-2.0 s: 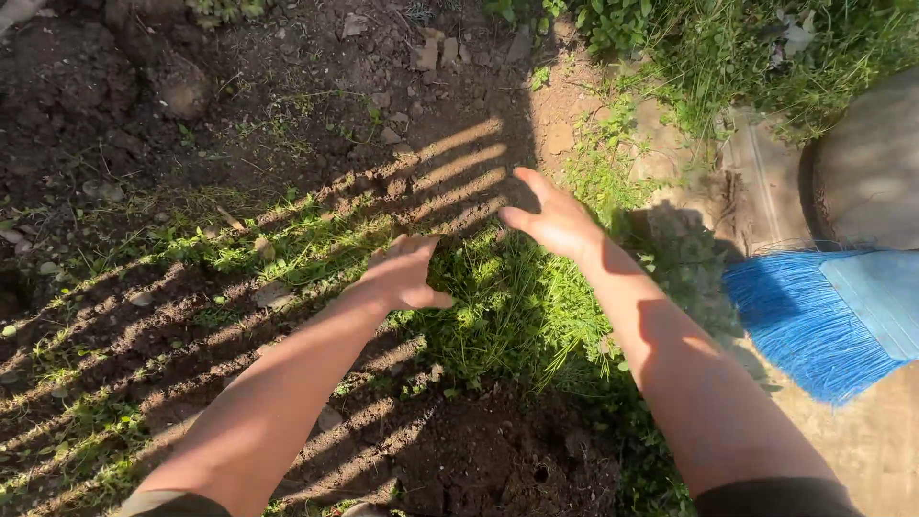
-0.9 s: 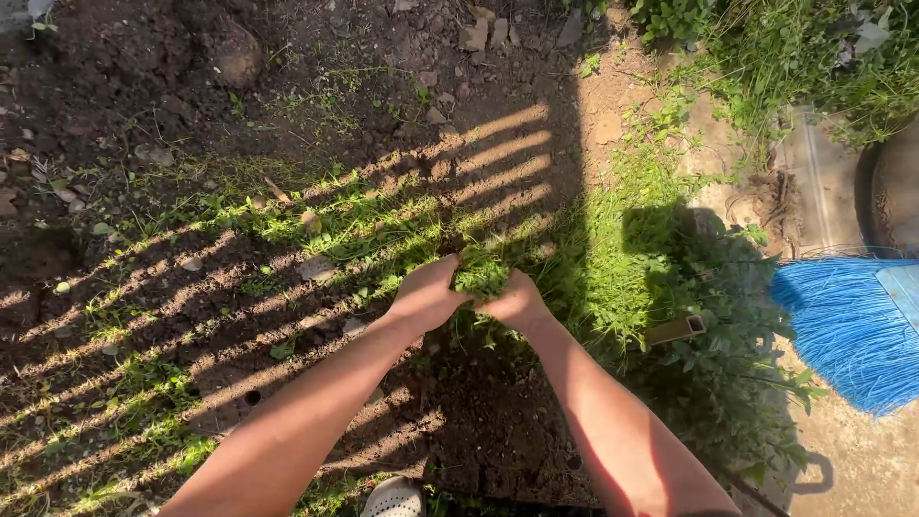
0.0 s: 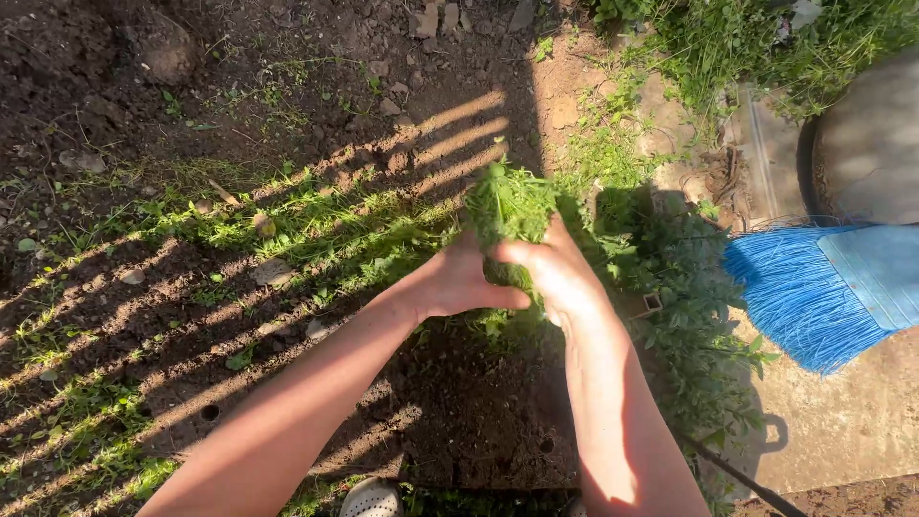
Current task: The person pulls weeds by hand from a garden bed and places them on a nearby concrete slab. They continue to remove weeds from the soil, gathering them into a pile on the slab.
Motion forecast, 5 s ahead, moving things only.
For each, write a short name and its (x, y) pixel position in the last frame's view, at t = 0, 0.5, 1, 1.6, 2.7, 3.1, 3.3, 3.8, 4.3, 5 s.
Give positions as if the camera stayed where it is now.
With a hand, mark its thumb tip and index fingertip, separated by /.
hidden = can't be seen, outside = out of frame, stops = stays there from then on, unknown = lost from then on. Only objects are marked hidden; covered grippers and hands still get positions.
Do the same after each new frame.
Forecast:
large bunch of feathery green weeds: (510, 230) (463, 236) (466, 273) (475, 272) (448, 285) (408, 276) (409, 242) (373, 210) (398, 257) (413, 266)
left hand: (528, 303)/(501, 235) (489, 235)/(466, 260) (506, 283)/(494, 303) (501, 292)/(475, 299) (456, 292)/(443, 296) (442, 279)/(436, 303) (426, 245)/(427, 245) (368, 199)/(348, 216) (380, 247)/(362, 261) (390, 261)/(372, 243)
right hand: (488, 247)/(527, 215) (497, 167)/(536, 147) (552, 278)/(558, 279) (566, 264)/(567, 261) (502, 298)/(504, 290) (403, 198)/(431, 227) (410, 172)/(431, 182) (500, 270)/(521, 275) (470, 319)/(494, 284) (492, 360)/(505, 357)

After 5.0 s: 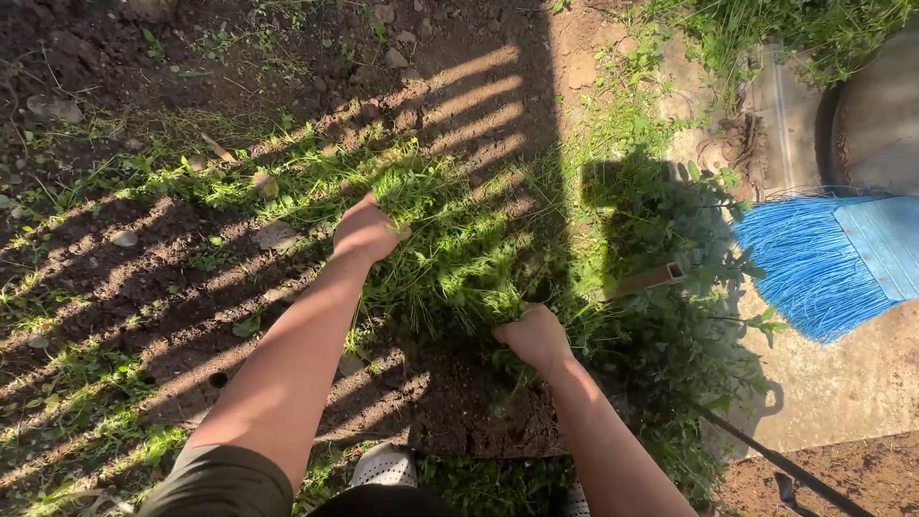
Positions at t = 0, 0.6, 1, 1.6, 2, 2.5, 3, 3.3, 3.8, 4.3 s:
large bunch of feathery green weeds: (428, 237) (425, 228) (406, 232) (407, 237) (410, 265) (410, 369) (772, 497) outside outside outside
left hand: (404, 232)/(384, 212) (404, 213)/(390, 226) (397, 194)/(372, 204) (409, 212)/(382, 220) (400, 232)/(383, 242) (385, 365)/(352, 399) outside unknown
right hand: (506, 333)/(518, 330) (553, 199)/(577, 204) (458, 272)/(466, 212) (475, 252)/(469, 244) (499, 288)/(507, 301) (618, 400)/(625, 361) outside unknown

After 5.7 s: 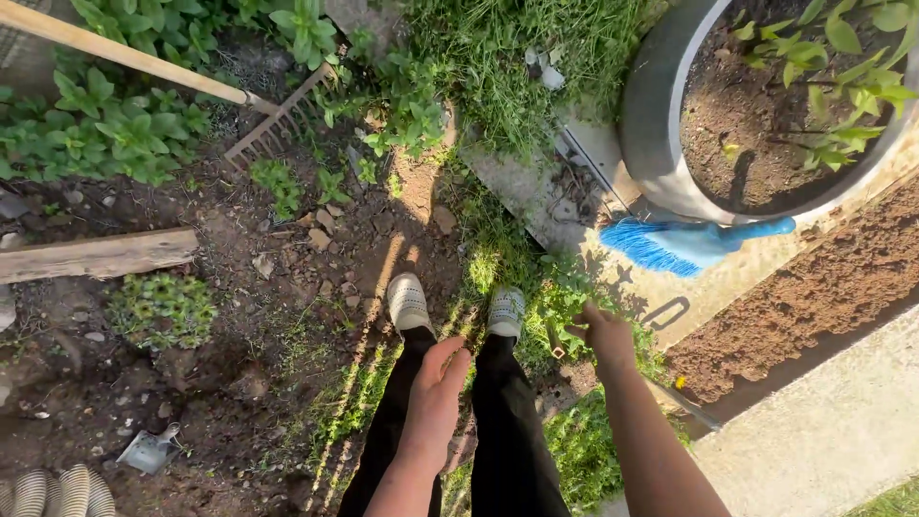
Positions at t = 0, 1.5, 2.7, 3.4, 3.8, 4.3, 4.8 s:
small bunch of thin stringy weeds: hidden (483, 216) (483, 216) (469, 237) (482, 245) (471, 243) (453, 246)
left hand: (461, 349)/(467, 337) (456, 229)/(457, 236) (472, 223)/(469, 223) (480, 235)/(460, 233) (467, 240)/(463, 234) (476, 221)/(468, 215) (449, 222)/(454, 227)
right hand: (582, 305)/(574, 313) (471, 227)/(515, 233) (502, 227)/(507, 235) (466, 269)/(468, 273) (504, 258)/(507, 247) (467, 279)/(482, 255) (481, 274)/(477, 266)

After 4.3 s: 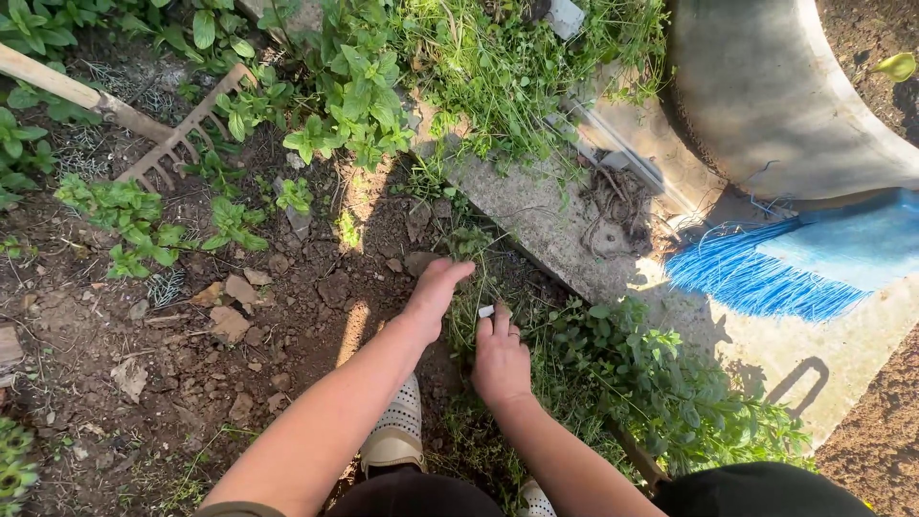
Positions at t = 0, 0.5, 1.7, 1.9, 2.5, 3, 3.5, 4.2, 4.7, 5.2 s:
small bunch of thin stringy weeds: (468, 294) (439, 305) (391, 207) (414, 234) (442, 266) (470, 257) (492, 219) (495, 191) (499, 130) (479, 93)
small flat grey shard: (485, 310) (471, 310) (344, 285) (344, 285) (344, 285) (344, 285) (344, 285) (344, 285) (344, 285) hidden
left hand: (472, 261)/(460, 260) (430, 271)/(440, 279) (373, 178)/(378, 191) (402, 189)/(404, 206) (421, 252)/(419, 261) (444, 237)/(446, 242) (458, 203)/(420, 179) (436, 182)/(427, 165) (482, 191)/(492, 188) (480, 272)/(466, 183)
right hand: (469, 364)/(487, 323) (490, 355)/(483, 343) (479, 251)/(482, 226) (479, 252)/(487, 235) (433, 311)/(442, 303) (468, 275)/(470, 268) (481, 234)/(485, 222) (493, 211)/(494, 213) (461, 137)/(522, 127) (469, 113)/(514, 105)

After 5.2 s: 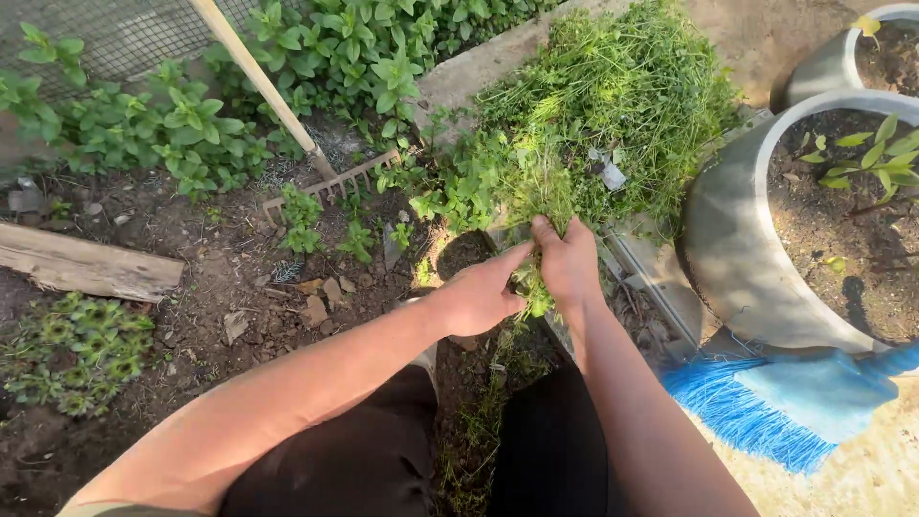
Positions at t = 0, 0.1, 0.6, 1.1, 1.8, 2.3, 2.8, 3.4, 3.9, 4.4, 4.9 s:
small bunch of thin stringy weeds: (546, 208) (550, 176) (646, 87) (621, 83) hidden hidden hidden hidden hidden hidden hidden
bunch of leafy mint stems: (467, 187) (467, 187) (467, 187) (467, 187) (463, 182) (464, 196) (458, 190) (483, 317) (431, 257) (466, 286) (426, 243)
left hand: (521, 298)/(526, 250) (496, 284)/(498, 251) (446, 250)/(433, 243) (432, 198)/(440, 230) (449, 242)/(449, 254) (452, 231)/(455, 247) (456, 239)/(462, 260) (452, 242)/(448, 244) (424, 221)/(432, 233) (448, 196)/(456, 203) (413, 219)/(414, 225)
right hand: (538, 214)/(566, 220) (549, 186)/(567, 192) (630, 91)/(666, 61) (439, 240)/(442, 244) (453, 214)/(462, 229) (467, 219)/(462, 223) (462, 225)/(458, 231) (490, 246)/(481, 260) (432, 209)/(435, 221) (473, 223)/(473, 237) (446, 202)/(435, 214)

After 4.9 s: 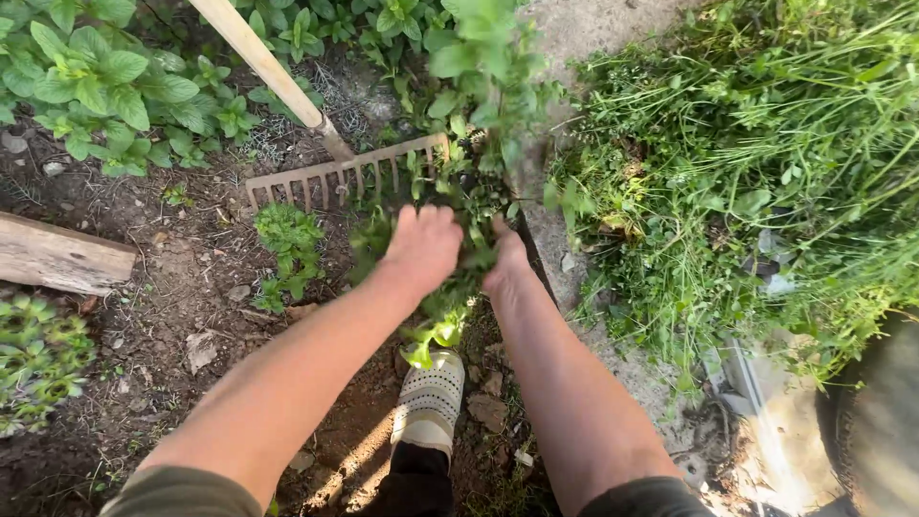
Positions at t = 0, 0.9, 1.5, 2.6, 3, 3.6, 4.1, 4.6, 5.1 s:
bunch of leafy mint stems: (457, 280) (455, 259) (574, 416) (478, 295) (479, 321) (560, 427) (479, 342) (503, 401) (447, 367)
metal rake with wooden handle: (347, 164) (347, 164) (357, 200) stops
left hand: (445, 243)/(444, 247) (460, 288)/(449, 317) (478, 220)/(476, 235) (472, 235)/(471, 244) (473, 261)/(477, 257) (458, 186)/(461, 176) (490, 231)/(495, 241) (511, 346)/(508, 347) (396, 270)/(393, 283)
right hand: (494, 219)/(475, 231) (473, 241)/(468, 257) (605, 321)/(592, 350) (475, 162)/(483, 193) (474, 210)/(470, 217) (568, 298)/(563, 317) (486, 243)/(483, 254) (514, 274)/(510, 294) (411, 272)/(441, 281)

